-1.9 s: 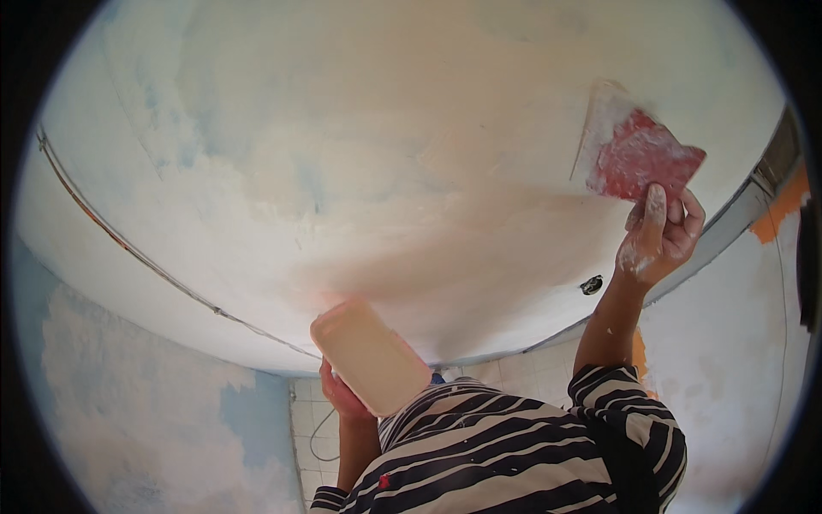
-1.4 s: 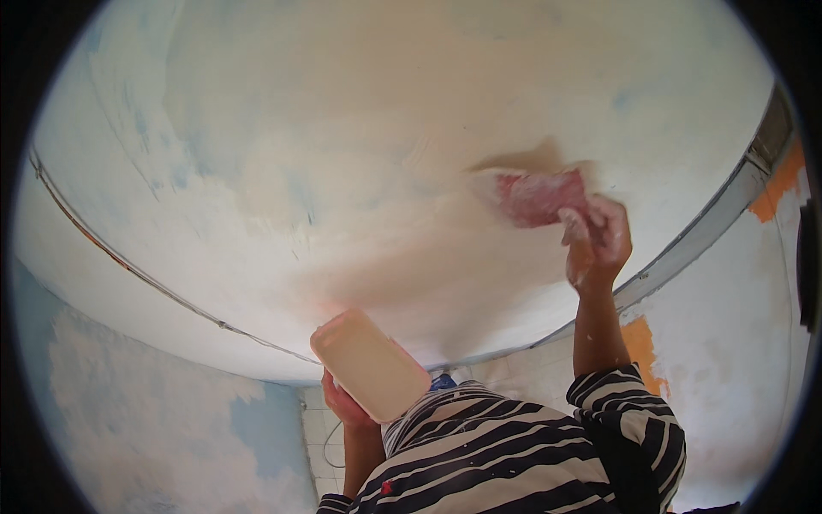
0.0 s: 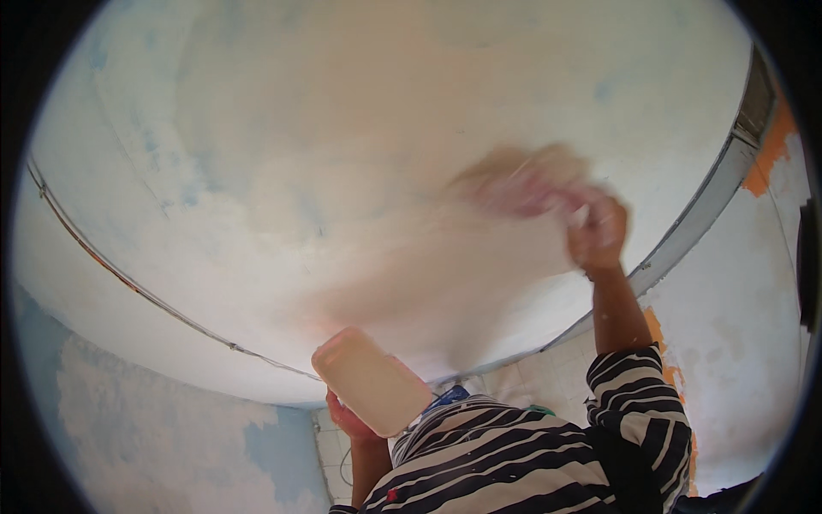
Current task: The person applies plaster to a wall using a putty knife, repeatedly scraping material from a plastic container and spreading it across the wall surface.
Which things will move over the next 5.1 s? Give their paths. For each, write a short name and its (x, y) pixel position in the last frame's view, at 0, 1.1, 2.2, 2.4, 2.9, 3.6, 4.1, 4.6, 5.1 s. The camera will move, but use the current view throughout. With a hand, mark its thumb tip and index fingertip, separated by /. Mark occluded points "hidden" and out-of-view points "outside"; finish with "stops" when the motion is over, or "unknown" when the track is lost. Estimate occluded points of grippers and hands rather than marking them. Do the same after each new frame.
red plastic putty scraper: (524, 194) (465, 232) (484, 247) (606, 114) (538, 165) (619, 34) (597, 60) (449, 209) (497, 114)
pink plastic plaster container: (371, 382) (354, 377) (353, 377) (356, 376) (348, 377) (345, 371) (343, 371) (345, 376) (351, 379)
left hand: (328, 384)/(349, 358) (314, 377)/(335, 351) (318, 379)/(335, 354) (319, 379)/(338, 354) (313, 377)/(335, 350) (311, 373)/(329, 348) (308, 376)/(326, 348) (309, 382)/(325, 355) (313, 382)/(329, 357)
right hand: (576, 195)/(581, 185) (552, 216)/(558, 201) (535, 231)/(540, 223) (609, 167)/(623, 153) (592, 187)/(594, 173) (639, 78)/(646, 63) (633, 99)/(637, 81) (532, 186)/(534, 164) (547, 135)/(554, 111)

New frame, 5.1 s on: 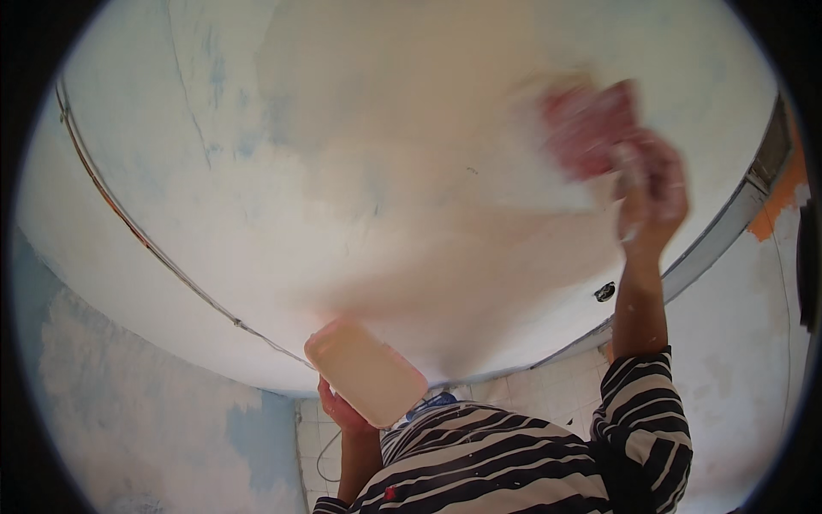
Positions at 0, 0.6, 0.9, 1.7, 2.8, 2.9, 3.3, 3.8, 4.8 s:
red plastic putty scraper: (586, 128) (591, 182) (392, 374) (405, 392) (211, 316) (61, 266) (65, 276) (427, 45) hidden
pink plastic plaster container: (365, 374) (364, 364) (371, 370) (399, 385) (282, 432) (263, 443) (225, 448) (360, 391) (327, 379)
left hand: (322, 373)/(343, 349) (323, 365)/(345, 337) (323, 365)/(349, 345) (347, 364)/(370, 342) (242, 409)/(263, 394) (227, 418)/(245, 405) (203, 422)/(220, 412) (316, 376)/(345, 357) (280, 371)/(306, 345)
right hand: (626, 158)/(636, 139) (628, 220)/(645, 203) (426, 348)/(425, 343) (427, 369)/(423, 362) (253, 356)/(207, 338) unknown

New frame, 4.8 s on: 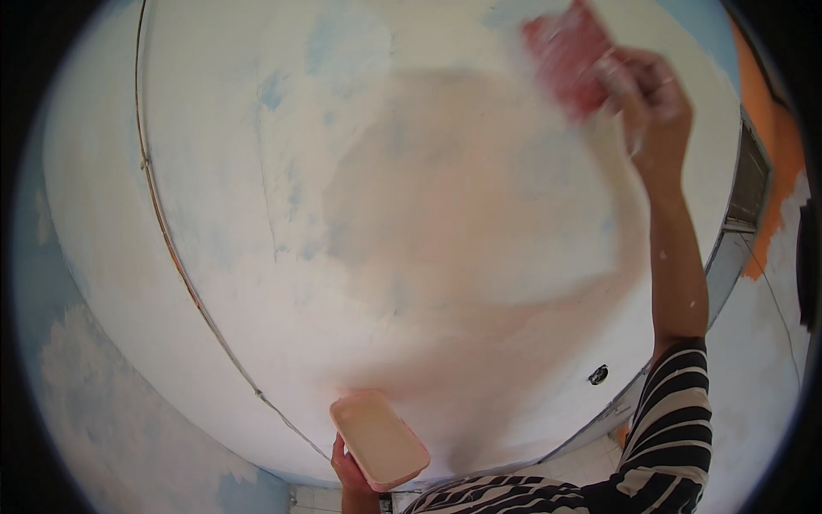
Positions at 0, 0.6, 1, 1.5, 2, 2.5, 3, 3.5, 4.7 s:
red plastic putty scraper: (565, 59) (632, 37) (638, 16) (687, 89) (680, 85) (655, 129) (590, 197) (631, 143) (659, 151)
pink plastic plaster container: (379, 441) (374, 440) (366, 435) (364, 435) (372, 442) (380, 444) (387, 440) (388, 432) (395, 429)
left hand: (339, 432)/(363, 414) (337, 430)/(362, 413) (327, 438)/(351, 420) (327, 440)/(352, 419) (336, 445)/(358, 422) (345, 442)/(366, 420) (348, 439)/(374, 411) (351, 430)/(378, 405) (357, 431)/(384, 398)
right hand: (598, 85)/(598, 73) (658, 63)/(657, 54) (661, 33)/(662, 30) (701, 115)/(705, 110) (696, 105)/(701, 99) (679, 146)/(681, 133) (613, 208)/(614, 197) (655, 160)/(656, 148) (674, 174)/(681, 153)

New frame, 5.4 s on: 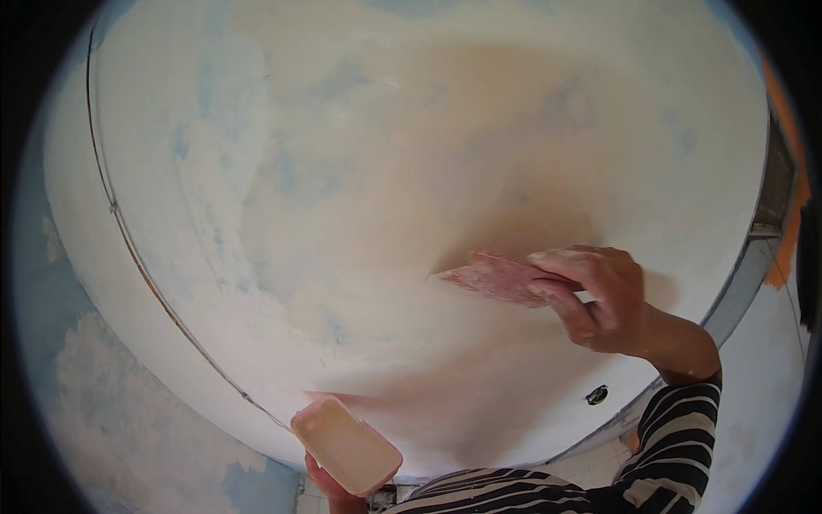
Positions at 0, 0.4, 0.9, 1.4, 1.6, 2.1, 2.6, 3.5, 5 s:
red plastic putty scraper: (498, 279) (621, 138) (560, 218) (599, 173) (614, 193) (598, 168) (545, 248) (585, 218) (615, 202)
pink plastic plaster container: (345, 446) (346, 446) (345, 446) (344, 445) (343, 447) (339, 446) (336, 455) (330, 455) (344, 444)
right hand: (553, 271)/(553, 240) (669, 156)/(672, 129) (612, 226)/(618, 199) (648, 191)/(657, 166) (654, 216)/(666, 188) (655, 172)/(658, 150) (608, 242)/(616, 220) (657, 213)/(662, 192) (657, 215)/(664, 192)

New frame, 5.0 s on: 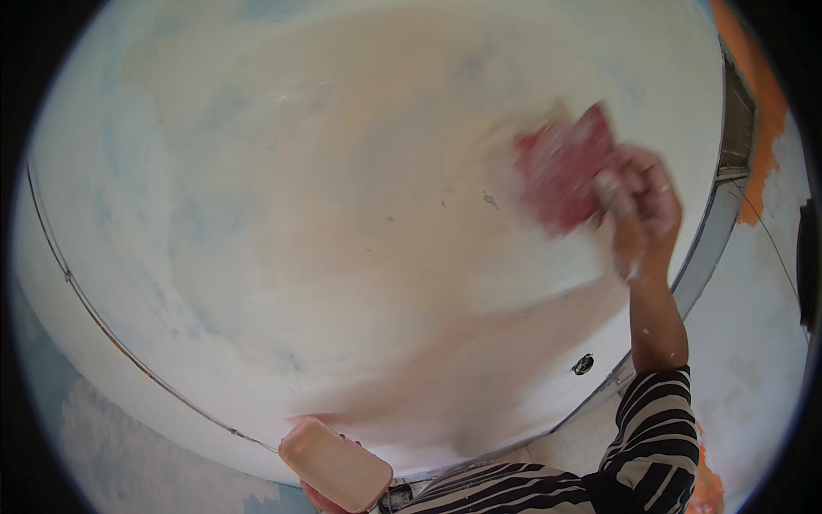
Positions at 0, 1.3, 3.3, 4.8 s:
red plastic putty scraper: (561, 172) (594, 152) (387, 463) (600, 168)
pink plastic plaster container: (335, 465) (336, 462) (396, 456) (390, 452)
left hand: (304, 471)/(324, 440) (304, 467)/(328, 436) (352, 454)/(380, 434) (351, 452)/(378, 426)
right hand: (613, 179)/(617, 152) (627, 180)/(634, 157) (406, 443)/(404, 434) (646, 158)/(653, 136)

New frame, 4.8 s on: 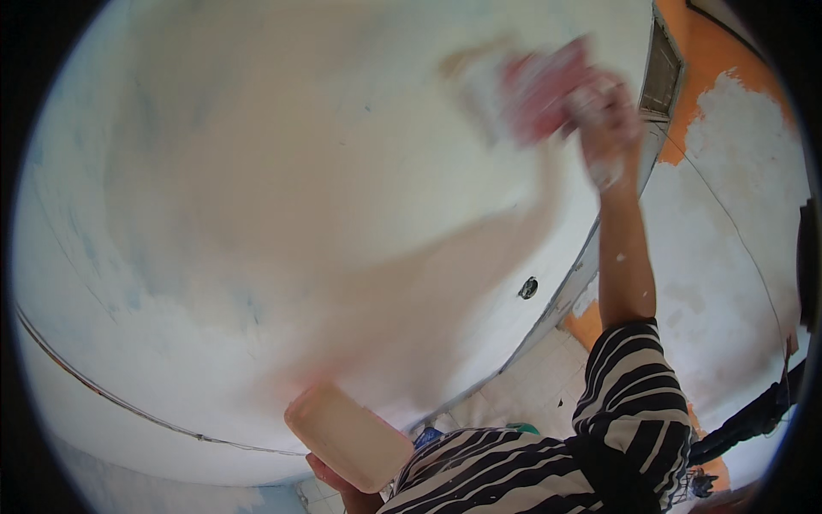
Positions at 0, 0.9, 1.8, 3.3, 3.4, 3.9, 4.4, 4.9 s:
red plastic putty scraper: (533, 94) (438, 151) (511, 49) (552, 7) (543, 37) (484, 59) (563, 1) (591, 12)
pink plastic plaster container: (348, 437) (329, 446) (326, 448) (328, 442) stops
left hand: (309, 448)/(327, 412) (295, 460)/(311, 420) (290, 465)/(304, 430) (294, 456)/(312, 414) (292, 458)/(309, 418) (296, 461)/(311, 426) (301, 456)/(309, 423) (301, 455)/(317, 418)
right hand: (586, 83)/(594, 64) (518, 131)/(518, 109) (554, 67)/(556, 49) (574, 28)/(578, 16) (567, 71)/(568, 54) (522, 105)/(531, 81) (592, 26)/(594, 17) (594, 34)/(599, 28)

